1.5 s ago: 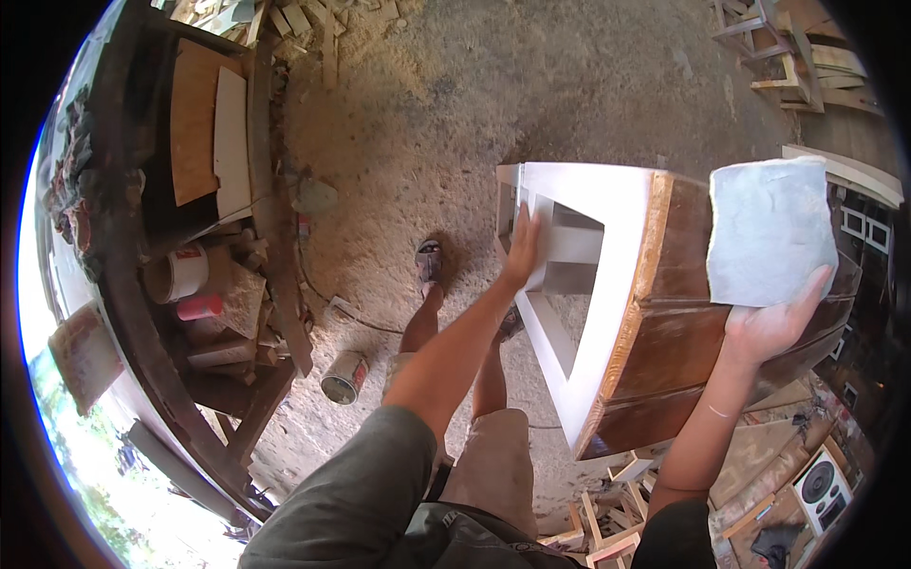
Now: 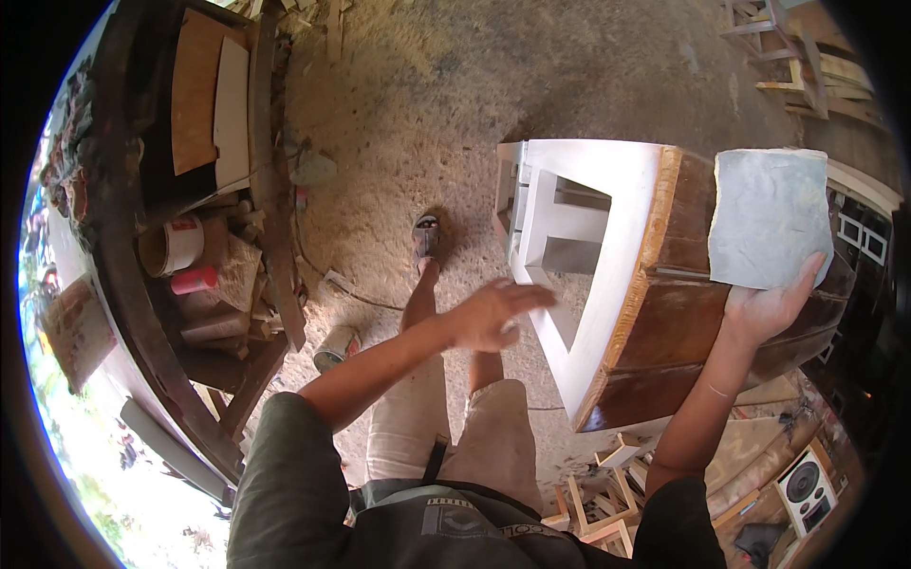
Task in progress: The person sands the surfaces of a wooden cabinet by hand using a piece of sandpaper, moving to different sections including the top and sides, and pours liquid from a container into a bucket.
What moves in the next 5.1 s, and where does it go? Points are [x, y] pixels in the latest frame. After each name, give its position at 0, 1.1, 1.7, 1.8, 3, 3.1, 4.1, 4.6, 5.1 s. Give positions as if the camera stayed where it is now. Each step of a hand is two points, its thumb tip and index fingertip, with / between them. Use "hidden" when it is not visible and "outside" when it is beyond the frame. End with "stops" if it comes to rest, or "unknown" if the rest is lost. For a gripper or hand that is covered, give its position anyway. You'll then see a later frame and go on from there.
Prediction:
sheet of sandpaper: [770, 219] [547, 316] [543, 347] [541, 341] [547, 361] [549, 332] [545, 214] [532, 245] [540, 201]
left hand: [516, 325]/[549, 300] [518, 352]/[582, 332] [516, 355]/[575, 316] [514, 363]/[576, 322] [523, 372]/[587, 344] [525, 351]/[584, 322] [521, 218]/[557, 232] [517, 256]/[553, 243] [514, 258]/[553, 247]
right hand: [811, 262]/[810, 229] [779, 167]/[752, 117] [765, 173]/[752, 113] [764, 174]/[751, 112] [747, 179]/[759, 118] [749, 176]/[764, 116] [745, 183]/[746, 117] [724, 193]/[746, 126] [720, 194]/[754, 124]

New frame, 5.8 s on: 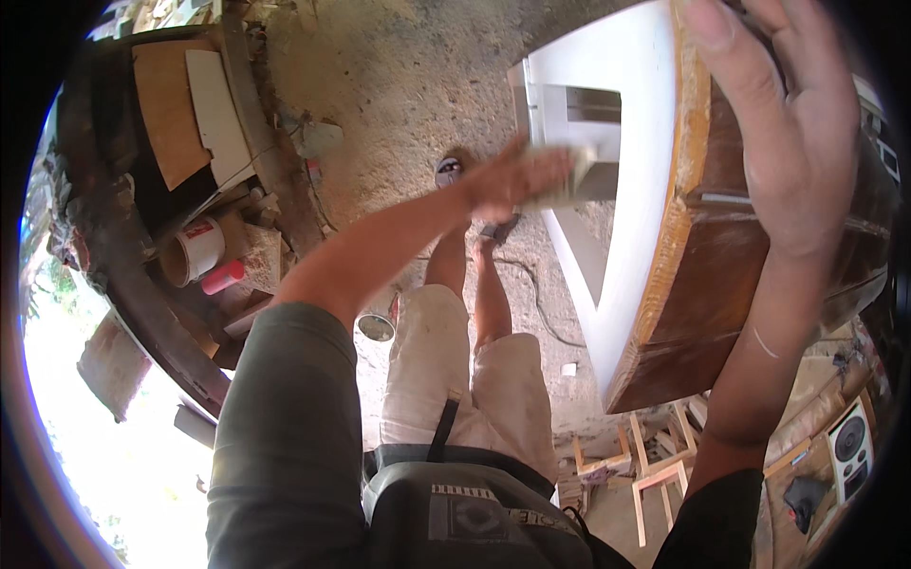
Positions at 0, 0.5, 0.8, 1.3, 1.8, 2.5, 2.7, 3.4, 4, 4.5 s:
sheet of sandpaper: [562, 174] [575, 110] [575, 125] [560, 169] [519, 176] [419, 198] [394, 203] [567, 56] [577, 63] [589, 70]
left hand: [526, 154]/[569, 151] [534, 163]/[579, 139] [532, 163]/[578, 139] [544, 182]/[575, 140] [520, 185]/[543, 158] [389, 184]/[405, 173] [372, 165]/[380, 152] [785, 198]/[773, 290] [784, 191]/[773, 287] [786, 199]/[773, 296]

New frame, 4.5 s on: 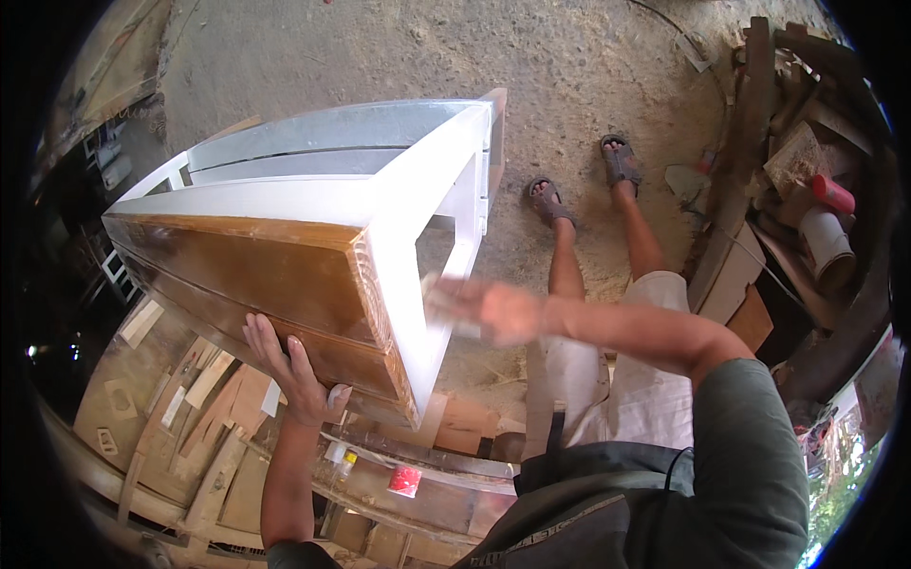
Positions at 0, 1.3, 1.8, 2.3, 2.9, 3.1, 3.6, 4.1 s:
sheet of sandpaper: [450, 304] [543, 238] [465, 344] [461, 314] [443, 332] [485, 263] [614, 207] [648, 182]
white wooden cabinet with brown top: [327, 242] [327, 242] [327, 242] [327, 242] [327, 231] [332, 225] [344, 202] [362, 186]
right hand: [482, 311]/[433, 294] [533, 282]/[522, 227] [485, 333]/[430, 306] [479, 314]/[429, 293] [473, 331]/[423, 310] [515, 282]/[475, 253] [613, 230]/[611, 188] [642, 200]/[645, 165]

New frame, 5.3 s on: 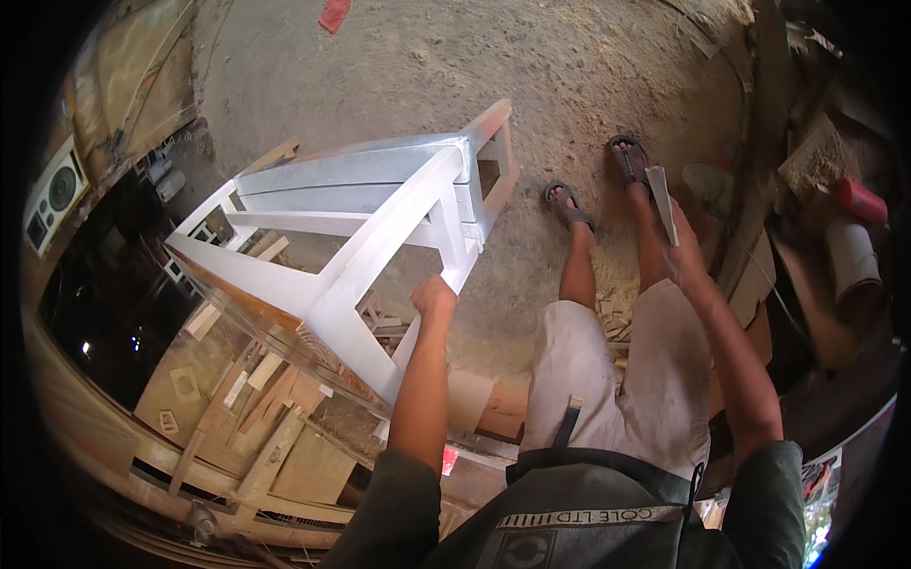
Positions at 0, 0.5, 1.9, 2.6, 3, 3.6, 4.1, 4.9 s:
sheet of sandpaper: [662, 203] [649, 207] [423, 330] [452, 269] [429, 301] [478, 268] [474, 233] [466, 238]
white wooden cabinet with brown top: [349, 249] [339, 263] [310, 279] stops
left hand: [449, 298]/[439, 289] [446, 301]/[437, 298] [443, 361]/[398, 337] [469, 295]/[456, 264] [444, 327]/[428, 296] [470, 269]/[474, 247] [472, 237]/[474, 228] [466, 250]/[465, 224]
right hand: [652, 218]/[654, 190] [647, 225]/[639, 200] [310, 377]/[273, 338] stops

